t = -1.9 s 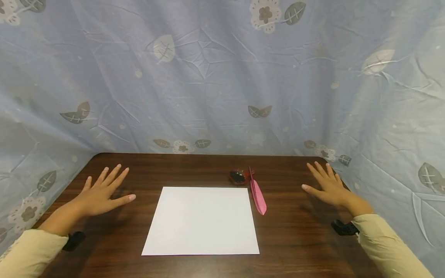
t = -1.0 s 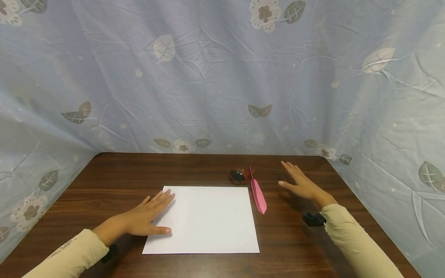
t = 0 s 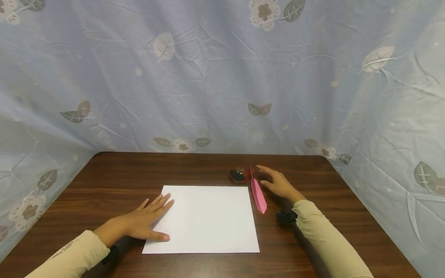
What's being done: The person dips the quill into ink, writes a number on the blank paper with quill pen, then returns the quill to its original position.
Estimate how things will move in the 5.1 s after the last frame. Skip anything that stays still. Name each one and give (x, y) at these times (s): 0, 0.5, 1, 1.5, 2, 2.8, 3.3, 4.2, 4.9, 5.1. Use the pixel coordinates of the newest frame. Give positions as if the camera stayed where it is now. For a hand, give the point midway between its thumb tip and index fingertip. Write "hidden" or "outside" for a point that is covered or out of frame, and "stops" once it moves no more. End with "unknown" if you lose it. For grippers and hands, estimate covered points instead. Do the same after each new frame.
pink feather quill pen: (257, 192) (257, 192) (257, 190) (255, 190) (255, 191) (255, 189) (271, 166) (277, 166) (270, 161) (264, 162)
right hand: (258, 174) (253, 175) (252, 175) (251, 176) (251, 177) (252, 175) (256, 165) (256, 162) (250, 168) (247, 169)

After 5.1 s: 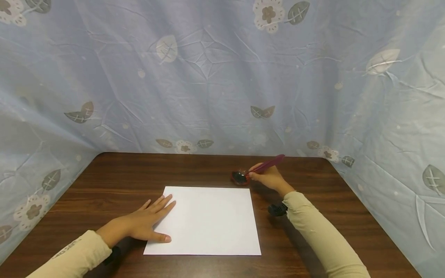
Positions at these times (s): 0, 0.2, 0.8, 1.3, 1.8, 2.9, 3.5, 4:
pink feather quill pen: (266, 165) (262, 165) (258, 165) (256, 164) (255, 164) (256, 165) (256, 164) (256, 170)
right hand: (248, 172) (246, 173) (244, 174) (244, 175) (244, 174) (244, 175) (243, 171) (239, 175)

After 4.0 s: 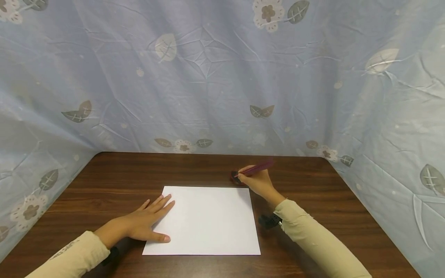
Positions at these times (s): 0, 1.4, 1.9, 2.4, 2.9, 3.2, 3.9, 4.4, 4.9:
pink feather quill pen: (255, 169) (248, 192) (248, 193) (248, 193) (246, 194) (244, 195) (240, 199) (238, 206) (242, 211)
right hand: (238, 174) (229, 198) (230, 199) (228, 199) (227, 200) (224, 201) (219, 207) (217, 216) (221, 222)

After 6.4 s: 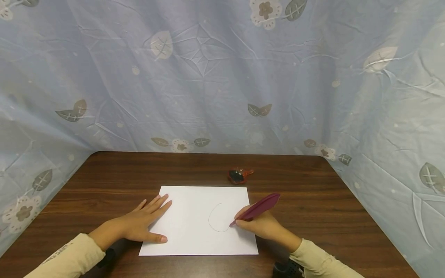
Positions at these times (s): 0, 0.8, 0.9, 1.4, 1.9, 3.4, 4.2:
pink feather quill pen: (257, 208) (254, 202) (253, 201) (246, 203) (240, 205) (252, 190) (275, 180)
right hand: (234, 220) (232, 210) (231, 209) (224, 210) (218, 214) (224, 194) (249, 173)

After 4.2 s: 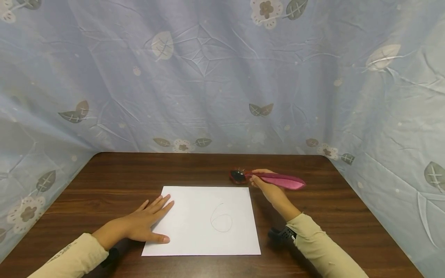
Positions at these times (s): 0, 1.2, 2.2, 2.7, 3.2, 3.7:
pink feather quill pen: (277, 180) (262, 189) (262, 191) stops
right hand: (251, 173) (260, 170) (259, 168) (256, 169) (254, 175) (253, 177)

